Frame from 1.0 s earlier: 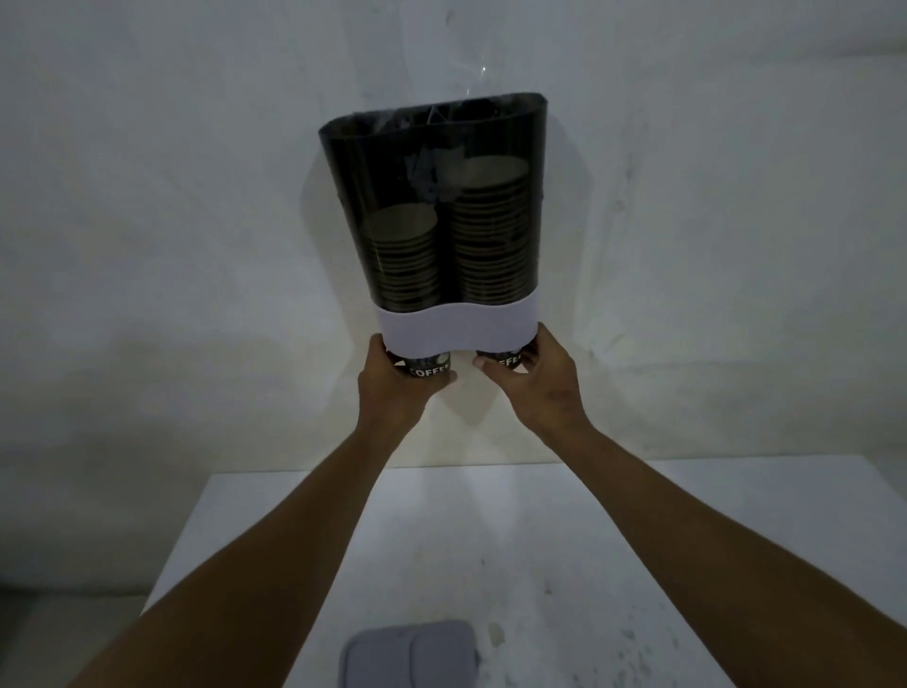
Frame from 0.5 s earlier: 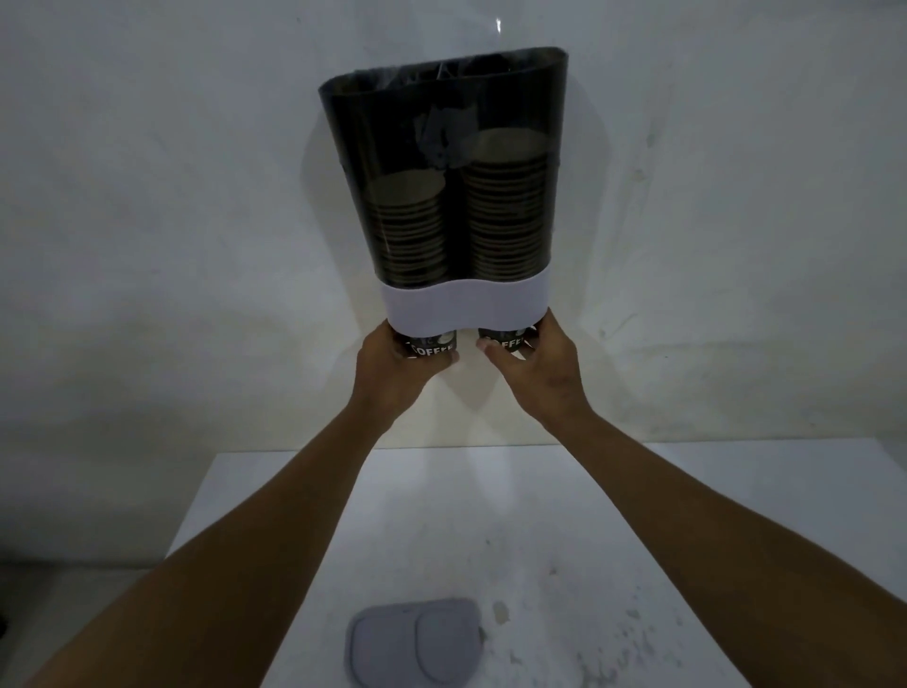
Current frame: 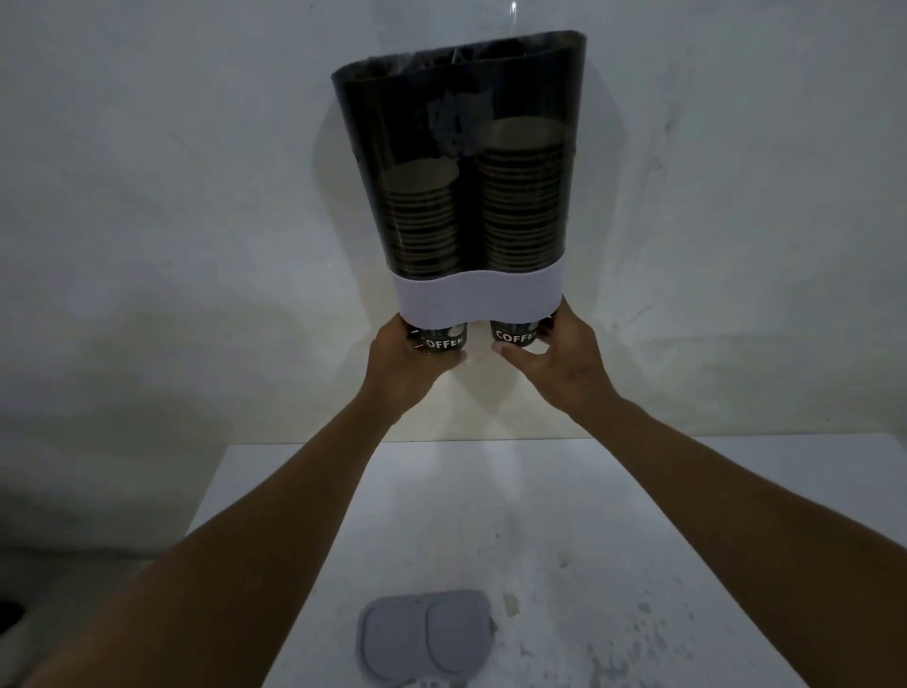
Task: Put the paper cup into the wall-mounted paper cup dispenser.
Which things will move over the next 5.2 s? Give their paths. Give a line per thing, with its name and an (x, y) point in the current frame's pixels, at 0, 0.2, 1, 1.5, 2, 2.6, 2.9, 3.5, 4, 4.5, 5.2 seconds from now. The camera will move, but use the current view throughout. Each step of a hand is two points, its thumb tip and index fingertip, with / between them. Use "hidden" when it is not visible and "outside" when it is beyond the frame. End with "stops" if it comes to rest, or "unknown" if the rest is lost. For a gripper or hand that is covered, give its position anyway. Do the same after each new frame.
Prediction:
lavender plastic dispenser lid: (425, 637) (425, 637) (425, 637) (425, 637) (425, 637) (425, 637) (429, 637) (445, 533) (456, 247) (467, 32) (464, 52)
left hand: (465, 356)/(440, 317) (468, 357)/(437, 317) (466, 357)/(436, 320) (467, 348)/(440, 315) (468, 373)/(421, 322) (424, 607)/(404, 546) outside/(395, 596) (421, 594)/(404, 496) (430, 322)/(388, 194) (426, 109)/(406, 52) (424, 105)/(419, 64)
right hand: (491, 347)/(522, 295) (493, 347)/(523, 297) (497, 341)/(521, 301) (493, 342)/(522, 294) (489, 357)/(534, 305) (452, 623)/(457, 551) outside/(457, 588) (470, 597)/(482, 507) (504, 336)/(530, 199) (518, 109)/outside (524, 93)/(509, 54)

